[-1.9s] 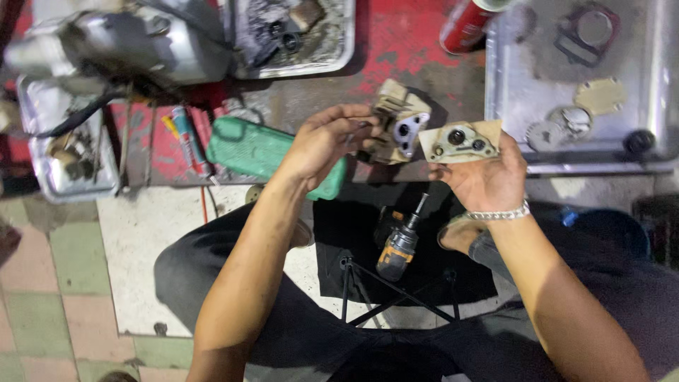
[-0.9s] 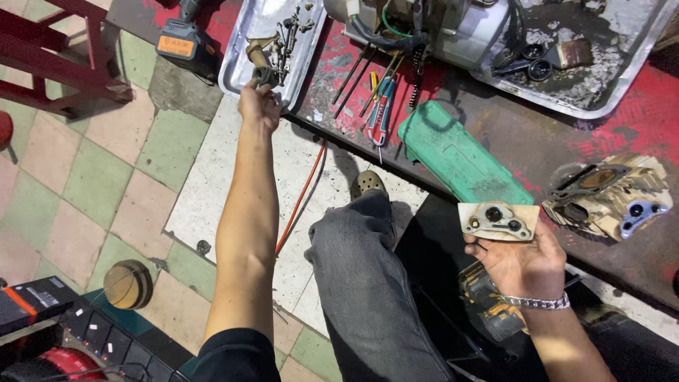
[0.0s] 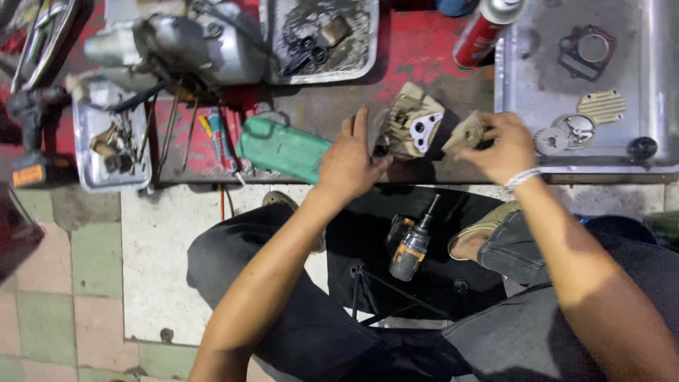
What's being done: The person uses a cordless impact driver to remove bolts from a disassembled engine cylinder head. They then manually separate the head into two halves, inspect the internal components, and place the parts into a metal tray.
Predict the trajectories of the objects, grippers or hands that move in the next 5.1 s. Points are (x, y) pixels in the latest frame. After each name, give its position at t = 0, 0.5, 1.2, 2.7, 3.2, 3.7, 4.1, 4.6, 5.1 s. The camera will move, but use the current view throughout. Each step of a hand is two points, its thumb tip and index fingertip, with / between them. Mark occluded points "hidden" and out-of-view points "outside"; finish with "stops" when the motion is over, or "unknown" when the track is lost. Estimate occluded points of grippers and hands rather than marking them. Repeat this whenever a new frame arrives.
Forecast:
finned engine cylinder head: (410, 123) (413, 115) (412, 106) (408, 110) (410, 139) (418, 132) stops
beige finned side cover: (466, 134) (454, 128) (470, 113) (350, 15) stops
left hand: (385, 159)/(356, 109) (399, 136)/(378, 123) (403, 129)/(377, 114) (394, 121)/(367, 108) (397, 146)/(381, 136) (393, 137)/(390, 122) (394, 136)/(390, 118) (394, 137)/(391, 119) (401, 134)/(392, 119)
right hand: (454, 155)/(480, 114) (448, 158)/(461, 120) (464, 150)/(490, 106) (409, 149)/(437, 84) (409, 159)/(424, 98) (425, 170)/(447, 90) stops

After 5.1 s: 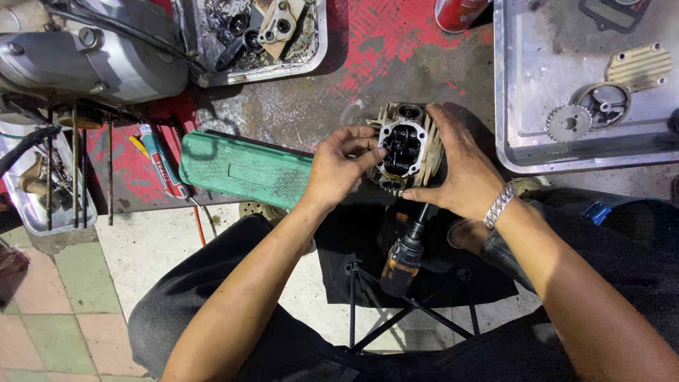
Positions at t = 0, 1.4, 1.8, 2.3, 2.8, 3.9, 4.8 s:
finned engine cylinder head: (406, 150) (404, 153) (405, 152) (387, 148) (364, 148) (373, 153) (376, 155)
left hand: (382, 154)/(373, 133) (376, 168)/(372, 137) (378, 167)/(374, 134) (343, 152)/(344, 126) (328, 149)/(334, 126) (336, 151)/(340, 132) (339, 154)/(342, 133)
right hand: (407, 200)/(434, 104) (411, 208)/(433, 103) (416, 202)/(433, 113) (385, 196)/(422, 99) (361, 191)/(385, 107) (373, 168)/(383, 137) (380, 165)/(391, 140)

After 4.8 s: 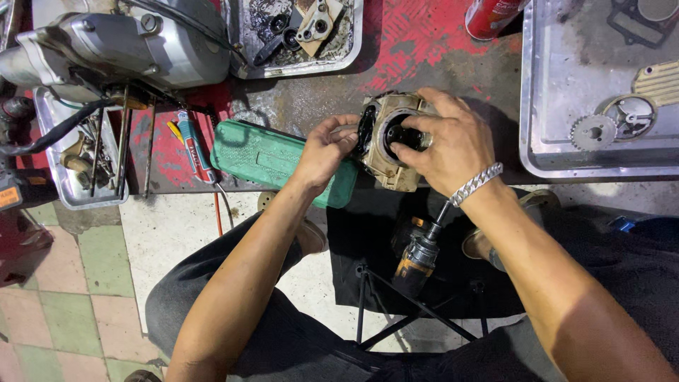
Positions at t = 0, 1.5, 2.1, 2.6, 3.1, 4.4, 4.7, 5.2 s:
finned engine cylinder head: (393, 140) (416, 145) (419, 147) (418, 147) (416, 146) (414, 154) (415, 148) (416, 148)
left hand: (356, 140)/(360, 120) (394, 163)/(390, 142) (396, 164)/(395, 148) (396, 163)/(397, 147) (394, 161)/(397, 145) (390, 181)/(388, 149) (382, 193)/(378, 159) (395, 172)/(388, 147)
right hand: (396, 148)/(408, 124) (433, 167)/(437, 152) (432, 170)/(435, 151) (431, 172)/(435, 148) (432, 166)/(433, 152) (420, 184)/(458, 143) (414, 191)/(454, 104) (412, 194)/(455, 111)

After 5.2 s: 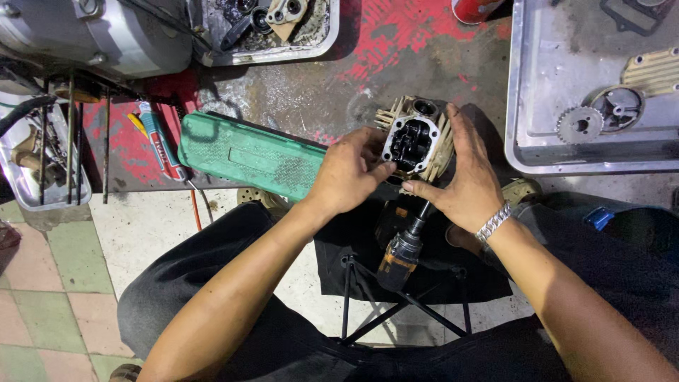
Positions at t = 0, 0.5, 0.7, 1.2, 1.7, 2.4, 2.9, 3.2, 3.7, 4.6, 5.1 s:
left hand: (392, 167)/(385, 140) (393, 186)/(381, 140) (397, 183)/(384, 142) (397, 181)/(383, 141) (381, 182)/(373, 135) (372, 177)/(367, 126) (374, 179)/(372, 123) (376, 176)/(380, 120) (406, 194)/(377, 112) (407, 189)/(387, 111) (407, 189)/(388, 108)
right hand: (408, 190)/(456, 104) (410, 192)/(461, 100) (411, 192)/(461, 101) (410, 189)/(458, 99) (405, 188)/(453, 101) (405, 184)/(452, 104) (406, 187)/(458, 108) (411, 191)/(420, 162) (419, 170)/(414, 163) (418, 171)/(418, 166) (423, 168)/(419, 159)

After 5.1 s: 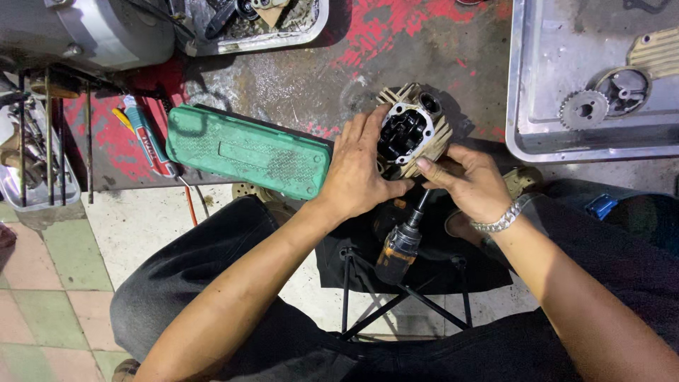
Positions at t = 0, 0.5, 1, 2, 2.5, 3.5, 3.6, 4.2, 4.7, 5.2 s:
left hand: (406, 188)/(383, 103) (383, 191)/(380, 114) (385, 181)/(380, 114) (385, 177)/(387, 116) (385, 175)/(386, 114) (381, 148)/(386, 108) (379, 147)/(384, 106) (355, 146)/(359, 113) (384, 176)/(354, 104) (415, 185)/(368, 110)
right hand: (422, 165)/(418, 155) (429, 173)/(422, 161) (429, 170)/(420, 159) (430, 171)/(426, 164) (429, 168)/(426, 161) (434, 170)/(422, 161) (433, 169)/(422, 159) (415, 194)/(467, 108) (407, 200)/(475, 110) (410, 193)/(475, 113)

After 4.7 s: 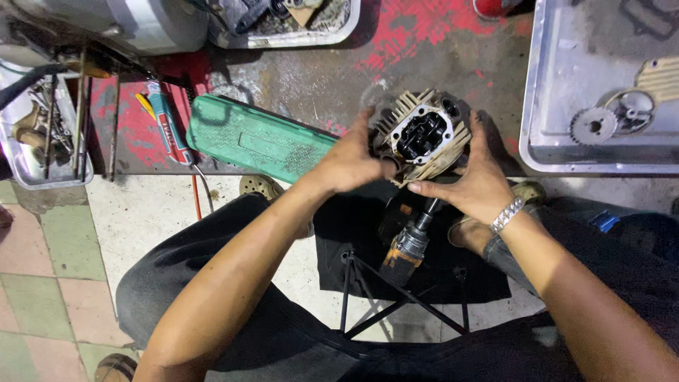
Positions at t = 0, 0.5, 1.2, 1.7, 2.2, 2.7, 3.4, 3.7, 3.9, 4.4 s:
finned engine cylinder head: (422, 137) (429, 135) (458, 124) (462, 114) (467, 104) (465, 83) (432, 86) (442, 99) (431, 97) (415, 106)
left hand: (394, 169)/(368, 100) (422, 180)/(383, 106) (478, 149)/(460, 89) (466, 124)/(465, 66) (469, 116)/(464, 66) (468, 140)/(418, 83) (417, 121)/(396, 83) (422, 130)/(402, 82) (418, 130)/(383, 84) (403, 137)/(379, 104)
right hand: (414, 192)/(481, 112) (417, 187)/(481, 116) (363, 131)/(373, 128) (374, 131)/(381, 123) (367, 125)/(373, 113) (495, 100)/(493, 78) (462, 170)/(481, 128) (459, 169)/(481, 133) (454, 171)/(476, 133) (454, 173)/(470, 132)

